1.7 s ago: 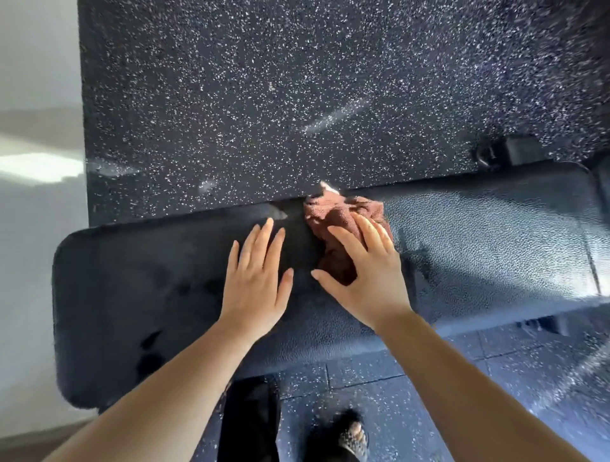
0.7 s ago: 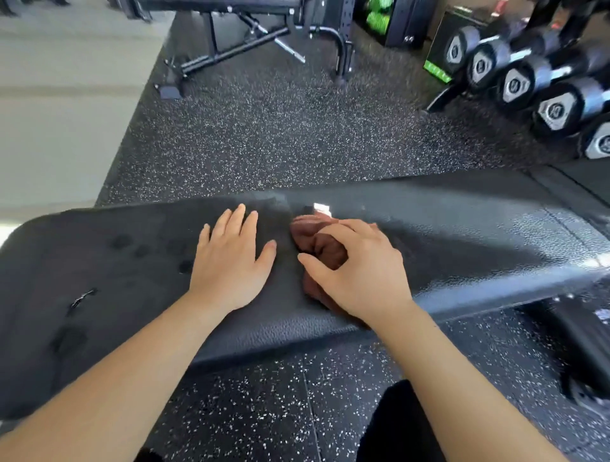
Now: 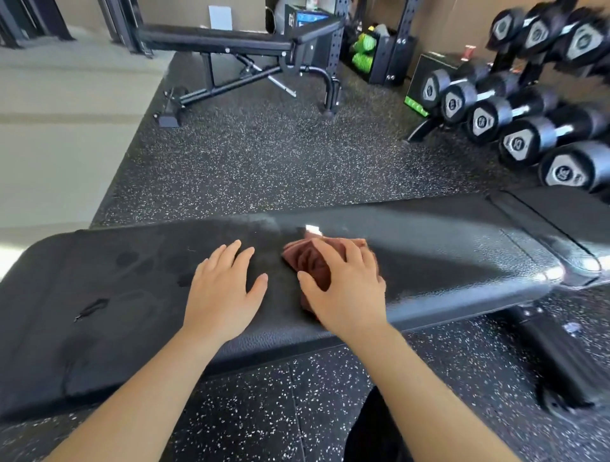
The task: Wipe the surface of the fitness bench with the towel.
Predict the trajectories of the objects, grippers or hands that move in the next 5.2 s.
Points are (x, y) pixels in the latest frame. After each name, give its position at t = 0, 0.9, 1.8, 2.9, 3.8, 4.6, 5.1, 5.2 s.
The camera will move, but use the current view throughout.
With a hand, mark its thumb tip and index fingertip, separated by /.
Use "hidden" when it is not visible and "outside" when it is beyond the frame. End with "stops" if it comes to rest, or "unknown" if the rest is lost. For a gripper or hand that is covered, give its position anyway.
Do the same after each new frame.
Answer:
brown towel: (324, 262) (328, 296) (289, 268) (239, 275) (261, 250) (253, 220) (257, 219) (258, 218)
left hand: (263, 273)/(250, 246) (263, 274)/(249, 247) (245, 269)/(242, 246) (202, 277)/(212, 253) (209, 231)/(204, 215) (210, 231)/(204, 218) (210, 233)/(205, 222) (208, 233)/(204, 223)
right hand: (301, 269)/(316, 235) (313, 311)/(318, 295) (278, 261)/(280, 251) (230, 263)/(233, 255) (256, 248)/(260, 237) (246, 218)/(247, 209) (249, 222)/(252, 214) (249, 223)/(252, 215)

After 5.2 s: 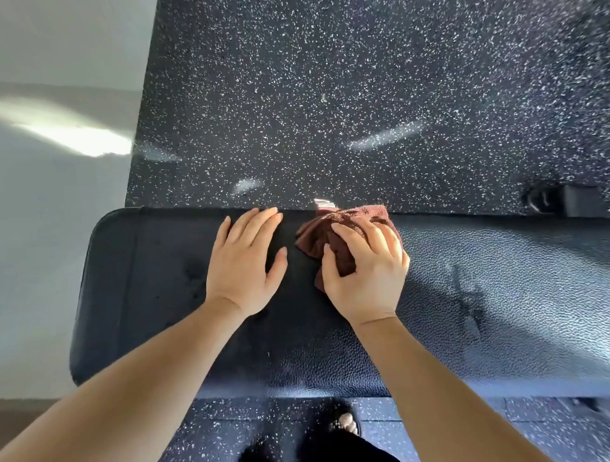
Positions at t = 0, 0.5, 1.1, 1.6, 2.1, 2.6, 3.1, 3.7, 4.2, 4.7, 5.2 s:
brown towel: (343, 238) (353, 212) (316, 212) (260, 219) (236, 211) (240, 268) (241, 299) (219, 334) (195, 265) (185, 333) (221, 374)
left hand: (280, 247)/(275, 216) (279, 249)/(275, 219) (207, 264)/(212, 230) (170, 280)/(178, 243) (172, 283)/(179, 242) (171, 282)/(179, 242) (172, 298)/(173, 256) (138, 318)/(153, 285) (136, 317)/(151, 286) (138, 317)/(147, 290) (164, 331)/(176, 299)
right hand: (330, 247)/(335, 229) (345, 211)/(347, 195) (308, 211)/(316, 198) (253, 220)/(262, 204) (227, 212)/(236, 198) (221, 293)/(226, 273) (210, 303)/(233, 278) (190, 340)/(200, 331) (172, 266)/(178, 249) (165, 329)/(169, 317) (205, 368)/(211, 352)

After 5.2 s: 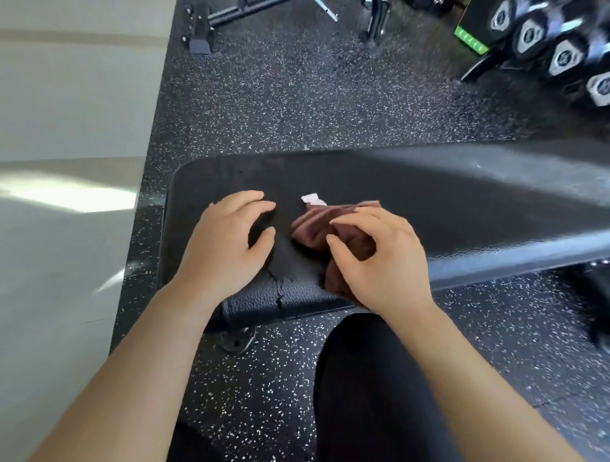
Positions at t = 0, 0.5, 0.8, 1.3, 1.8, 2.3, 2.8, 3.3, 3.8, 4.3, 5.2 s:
brown towel: (345, 240) (320, 265) (271, 234) (239, 211) (249, 181) (244, 173) (194, 176) (172, 188) (189, 269) (192, 274) (241, 175)
left hand: (270, 227)/(273, 202) (246, 228)/(247, 202) (200, 218)/(199, 194) (194, 217)/(195, 191) (196, 194)/(179, 172) (197, 198)/(181, 173) (141, 224)/(153, 205) (103, 231)/(117, 216) (100, 219)/(118, 205) (73, 215)/(90, 201) (189, 200)/(190, 183)
right hand: (329, 235)/(329, 223) (304, 274)/(305, 260) (252, 226)/(255, 215) (221, 200)/(223, 193) (234, 162)/(239, 158) (231, 161)/(231, 153) (179, 165)/(180, 162) (149, 172)/(151, 171) (173, 285)/(177, 268) (168, 307)/(165, 293) (222, 155)/(229, 148)

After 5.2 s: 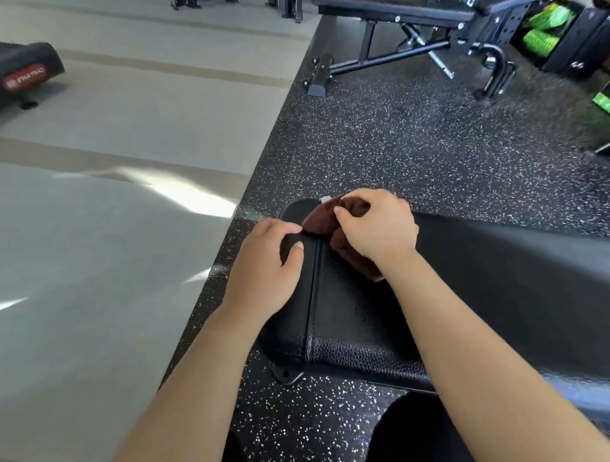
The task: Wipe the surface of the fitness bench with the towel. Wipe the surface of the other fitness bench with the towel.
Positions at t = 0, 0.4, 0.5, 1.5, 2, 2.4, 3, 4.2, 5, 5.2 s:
brown towel: (345, 225) (347, 236) (358, 251) hidden outside outside outside outside outside outside
left hand: (297, 240)/(301, 223) (282, 221)/(289, 215) (292, 215)/(299, 212) unknown
right hand: (334, 204)/(340, 198) (327, 247)/(334, 236) (338, 264)/(341, 252) unknown

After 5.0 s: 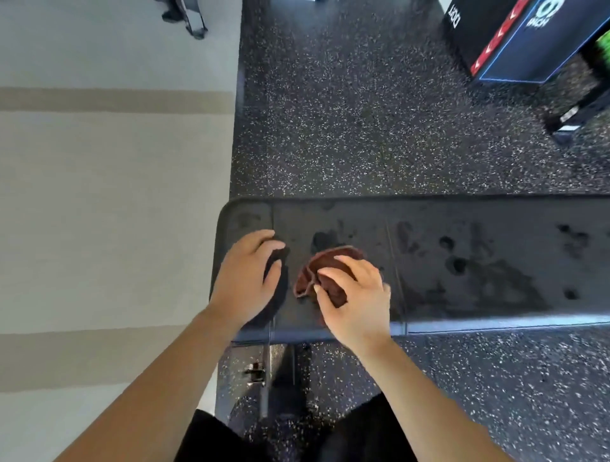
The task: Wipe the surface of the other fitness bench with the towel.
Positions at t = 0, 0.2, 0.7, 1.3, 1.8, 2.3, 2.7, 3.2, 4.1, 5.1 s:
brown towel: (331, 274) (327, 270) (321, 271) (281, 251) (267, 267) (245, 277) (213, 225) (215, 308) (286, 287) (289, 213)
left hand: (276, 262)/(280, 246) (276, 253)/(275, 232) (276, 256)/(273, 236) (236, 275)/(236, 247) (223, 298)/(222, 265) (204, 297)/(208, 274) (179, 283)/(185, 268) (158, 275)/(166, 263) (246, 279)/(257, 266) (254, 236)/(251, 216)
right hand: (318, 289)/(320, 275) (315, 264)/(318, 252) (310, 264)/(314, 254) (269, 242)/(272, 230) (256, 259)/(257, 247) (231, 274)/(231, 262) (198, 217)/(202, 207) (200, 315)/(202, 304) (278, 279)/(277, 270) (275, 200)/(280, 193)

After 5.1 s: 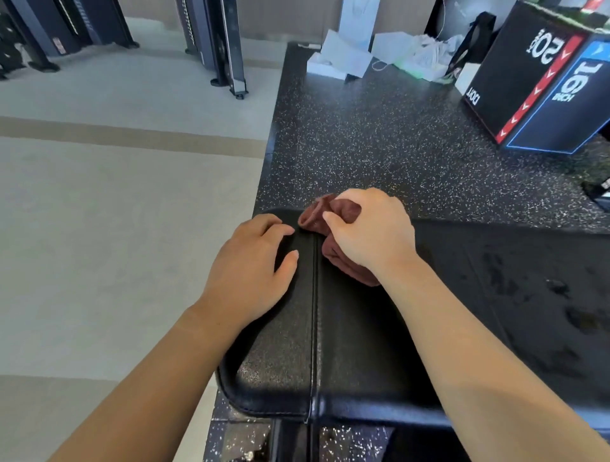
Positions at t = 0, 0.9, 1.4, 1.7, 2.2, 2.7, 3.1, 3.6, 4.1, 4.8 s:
brown towel: (341, 227) (319, 209) (420, 213) (442, 231) (444, 216) (473, 214) (486, 267) (490, 311) (564, 336) outside
left hand: (294, 251)/(291, 227) (279, 253)/(280, 222) (370, 210)/(367, 214) (372, 214)/(370, 222) (374, 211)/(369, 221) (377, 213)/(367, 219) (411, 259)/(385, 224) (411, 336)/(396, 292) (419, 340)/(402, 287) (512, 324)/(481, 285)
right hand: (325, 208)/(330, 201) (316, 204)/(319, 199) (415, 198)/(415, 198) (438, 243)/(432, 240) (438, 220)/(438, 213) (469, 205)/(464, 201) (476, 294)/(473, 280) (459, 328)/(457, 306) (550, 334)/(542, 324) outside

